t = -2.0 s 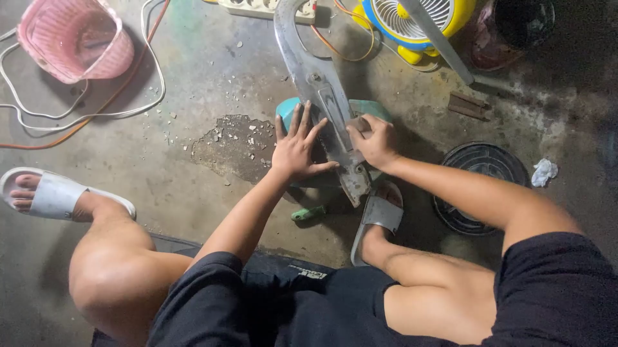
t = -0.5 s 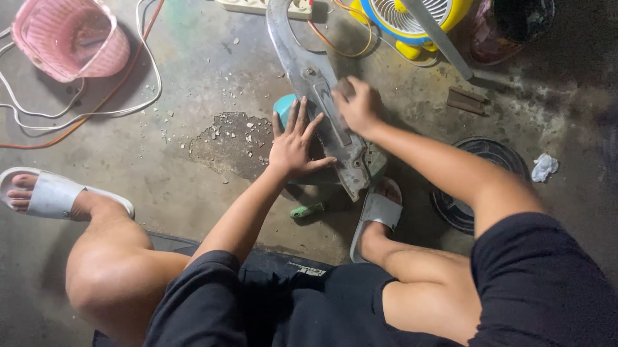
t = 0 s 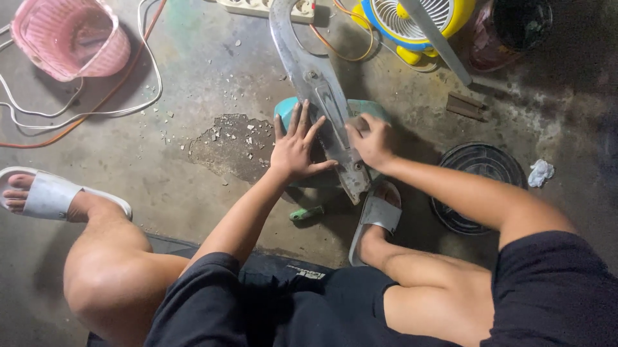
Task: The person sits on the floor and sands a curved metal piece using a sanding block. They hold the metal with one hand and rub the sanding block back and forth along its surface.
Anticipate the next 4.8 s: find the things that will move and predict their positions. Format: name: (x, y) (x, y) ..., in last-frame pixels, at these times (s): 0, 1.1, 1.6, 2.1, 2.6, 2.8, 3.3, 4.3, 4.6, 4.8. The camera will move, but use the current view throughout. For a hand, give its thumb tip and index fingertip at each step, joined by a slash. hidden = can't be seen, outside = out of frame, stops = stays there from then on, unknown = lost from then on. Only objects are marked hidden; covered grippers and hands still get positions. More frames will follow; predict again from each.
brown sandpaper block: (356, 130) (342, 99) (338, 78) (353, 150) (347, 104) (351, 109) (364, 116) (347, 103) (349, 116) (355, 123)
right hand: (346, 127)/(358, 124) (335, 95)/(344, 89) (327, 79)/(336, 77) (339, 148)/(346, 151) (340, 107)/(344, 105) (345, 115)/(348, 105) (354, 112)/(355, 101) (337, 89)/(341, 85) (340, 102)/(340, 101) (346, 112)/(349, 108)

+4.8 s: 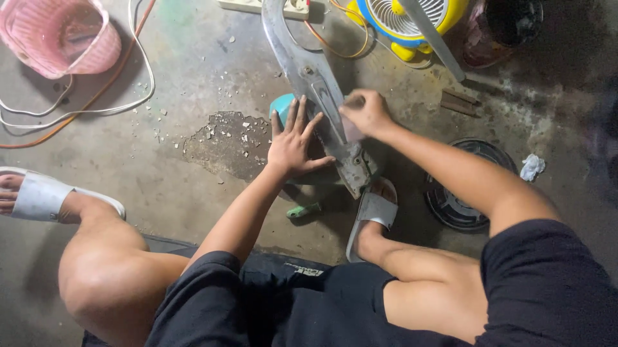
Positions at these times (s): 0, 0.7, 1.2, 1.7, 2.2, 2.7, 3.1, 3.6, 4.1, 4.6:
brown sandpaper block: (351, 121) (348, 113) (358, 133) (336, 89) (349, 116) (353, 126) (332, 84) (361, 142) (328, 77) (357, 148)
right hand: (342, 110)/(346, 106) (338, 102)/(345, 98) (345, 120)/(350, 118) (328, 80)/(334, 76) (339, 104)/(344, 99) (342, 114)/(350, 110) (324, 73)/(332, 69) (349, 131)/(355, 126) (320, 66)/(328, 62) (344, 137)/(350, 134)

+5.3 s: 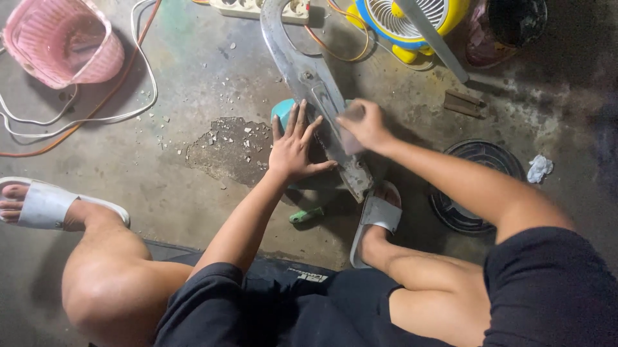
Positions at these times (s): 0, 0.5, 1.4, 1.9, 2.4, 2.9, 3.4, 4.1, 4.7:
brown sandpaper block: (351, 133) (339, 103) (344, 125) (332, 96) (340, 104) (356, 127) (352, 121) (357, 132) (351, 124)
right hand: (336, 120)/(347, 114) (331, 90)/(340, 87) (336, 115)/(340, 112) (323, 83)/(332, 83) (331, 89)/(338, 91) (346, 115)/(354, 114) (343, 108)/(350, 107) (345, 118)/(351, 119) (344, 110)/(347, 110)

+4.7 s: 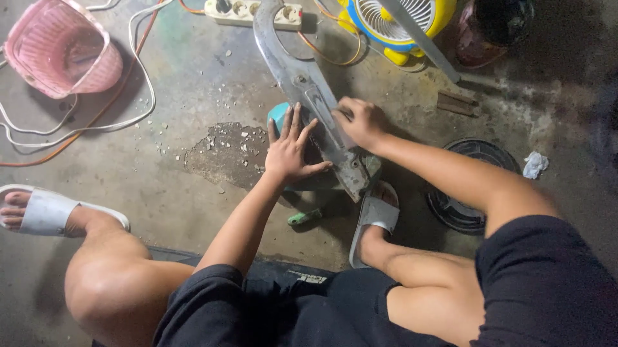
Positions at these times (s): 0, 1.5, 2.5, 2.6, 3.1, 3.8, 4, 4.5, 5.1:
brown sandpaper block: (344, 125) (351, 144) (327, 91) (328, 95) (332, 100) (342, 114) (333, 101) (359, 140) (352, 139)
right hand: (337, 111)/(339, 112) (340, 132)/(345, 134) (318, 80)/(324, 78) (320, 84)/(326, 82) (322, 88)/(328, 87) (334, 106)/(340, 104) (324, 89)/(329, 87) (352, 142)/(359, 124) (352, 140)/(359, 126)

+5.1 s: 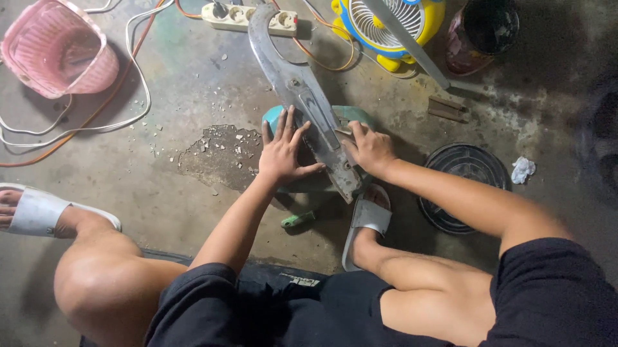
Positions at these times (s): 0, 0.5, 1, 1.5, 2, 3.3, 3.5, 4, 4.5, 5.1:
brown sandpaper block: (345, 141) (320, 91) (342, 133) (341, 129) (317, 92) (312, 80) (333, 114) (314, 81) (333, 113) (344, 131)
right hand: (344, 142)/(352, 128) (314, 88)/(328, 75) (336, 134)/(349, 128) (333, 128)/(345, 124) (315, 93)/(325, 90) (312, 84)/(319, 75) (328, 117)/(338, 110) (310, 84)/(319, 75) (328, 114)/(337, 106) (337, 131)/(347, 124)

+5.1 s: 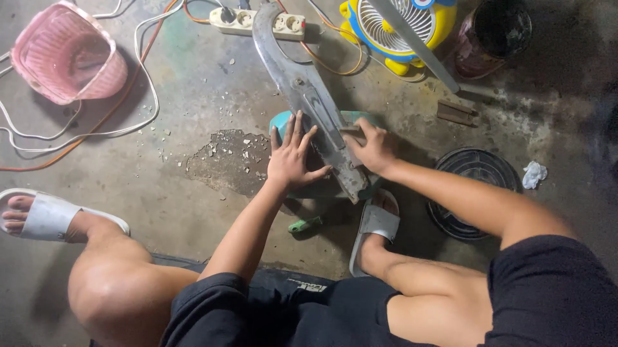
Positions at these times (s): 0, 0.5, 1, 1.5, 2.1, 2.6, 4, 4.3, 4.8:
brown sandpaper block: (351, 137) (343, 121) (326, 94) (338, 112) (347, 125) (352, 134) (352, 134) (334, 108) (339, 112)
right hand: (344, 137)/(355, 130) (335, 125)/(346, 117) (321, 91)/(329, 84) (331, 113)/(341, 104) (340, 127)/(351, 119) (343, 130)/(352, 124) (344, 135)/(355, 125) (328, 105)/(338, 99) (333, 111)/(343, 104)

